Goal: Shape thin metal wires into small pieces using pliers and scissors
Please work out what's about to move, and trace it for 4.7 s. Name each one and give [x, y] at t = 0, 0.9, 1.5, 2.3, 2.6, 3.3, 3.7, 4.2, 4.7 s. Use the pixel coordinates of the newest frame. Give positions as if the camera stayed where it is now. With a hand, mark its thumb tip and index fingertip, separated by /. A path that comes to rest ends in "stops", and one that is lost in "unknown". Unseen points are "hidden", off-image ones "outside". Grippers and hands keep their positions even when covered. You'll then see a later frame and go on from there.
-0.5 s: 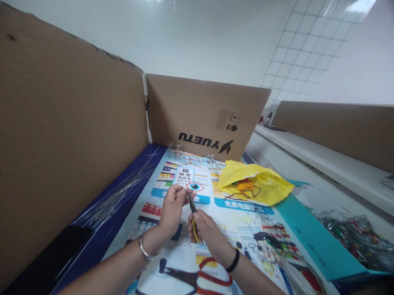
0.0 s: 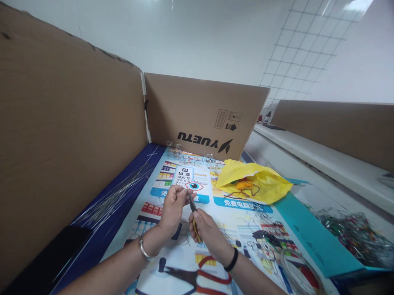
yellow-handled pliers: [194, 215] [198, 211] [197, 215] [196, 216] [195, 215] [196, 214] [198, 214] [201, 216] [204, 213]
thin silver wire piece: [188, 194] [190, 194] [191, 195] [191, 195] [190, 195] [191, 196] [192, 198] [190, 203] [190, 203]
left hand: [186, 189]/[185, 191] [189, 190]/[185, 191] [191, 194]/[191, 193] [189, 190]/[186, 192] [189, 191]/[186, 193] [190, 192]/[188, 193] [190, 194]/[188, 196] [192, 197]/[187, 196] [194, 198]/[189, 200]
right hand: [194, 211]/[191, 222] [198, 210]/[196, 221] [196, 210]/[193, 223] [195, 212]/[192, 224] [195, 211]/[192, 223] [196, 210]/[193, 223] [196, 211]/[196, 224] [200, 217]/[201, 223] [202, 217]/[204, 218]

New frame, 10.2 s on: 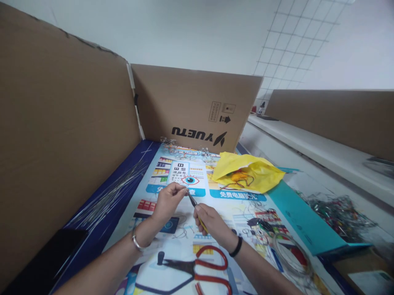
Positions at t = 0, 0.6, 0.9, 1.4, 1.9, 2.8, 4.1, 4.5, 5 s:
yellow-handled pliers: [196, 207] [196, 208] [196, 207] [196, 208] [198, 207] [197, 208] [202, 203] [199, 205] [203, 203]
right hand: [196, 207]/[195, 218] [196, 206]/[195, 218] [196, 206]/[195, 218] [196, 208]/[198, 220] [197, 209]/[200, 217] [198, 207]/[199, 219] [201, 204]/[204, 211] [199, 205]/[201, 216] [201, 205]/[204, 206]

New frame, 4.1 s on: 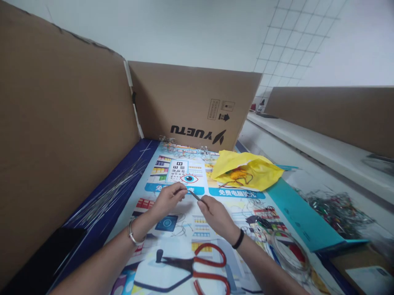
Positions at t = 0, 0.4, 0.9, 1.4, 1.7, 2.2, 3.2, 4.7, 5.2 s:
thin silver wire piece: [188, 191] [188, 192] [187, 193] [186, 199] stops
right hand: [200, 202]/[202, 209] [198, 203]/[200, 213] [200, 203]/[203, 204] [198, 206]/[202, 203] [197, 208]/[202, 205] stops

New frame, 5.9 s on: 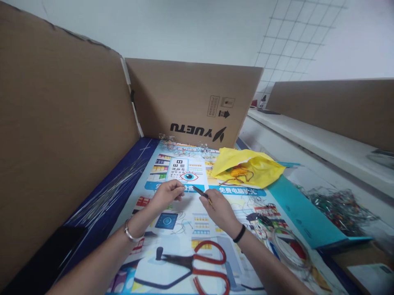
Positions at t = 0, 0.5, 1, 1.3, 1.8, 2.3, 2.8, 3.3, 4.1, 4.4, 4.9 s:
yellow-handled pliers: [204, 195] [202, 201] [202, 196] [200, 198] [199, 198] [201, 200] [206, 199] [202, 201] [201, 204] [203, 203] [205, 201]
thin silver wire piece: [187, 189] [189, 193] [178, 183] hidden hidden hidden hidden hidden hidden hidden hidden
thin silver wire length: hidden hidden hidden hidden [161, 184] [170, 187] [184, 198] [185, 200] [186, 202] [187, 201] [186, 205]
left hand: [185, 188]/[183, 191] [190, 193]/[188, 199] [178, 181]/[178, 188] [159, 183]/[158, 185] [163, 185]/[162, 181] [172, 185]/[168, 187] [187, 195]/[183, 198] [190, 198]/[186, 203] [192, 198]/[187, 203] [193, 197]/[188, 203] [192, 203]/[189, 208]
right hand: [202, 198]/[204, 199] [198, 202]/[200, 206] [200, 199]/[202, 204] [199, 200]/[201, 204] [198, 201]/[200, 205] [200, 201]/[202, 205] [204, 201]/[206, 203] [200, 204]/[205, 206] [199, 207]/[204, 207] [200, 204]/[203, 206] [201, 203]/[205, 205]

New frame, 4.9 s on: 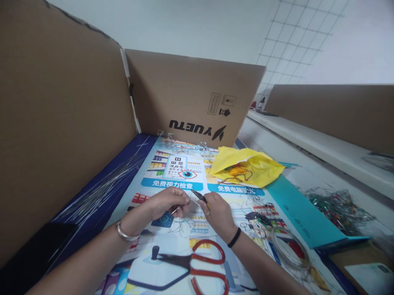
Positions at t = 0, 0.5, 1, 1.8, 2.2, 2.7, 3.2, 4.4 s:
thin silver wire length: [185, 202] [184, 200] [184, 196] stops
left hand: [191, 200]/[188, 206] [189, 199]/[185, 205] [185, 196]/[183, 199] [186, 199]/[185, 202] [187, 197]/[185, 199] [186, 197]/[185, 201] [187, 197]/[185, 201] [185, 195]/[181, 199]

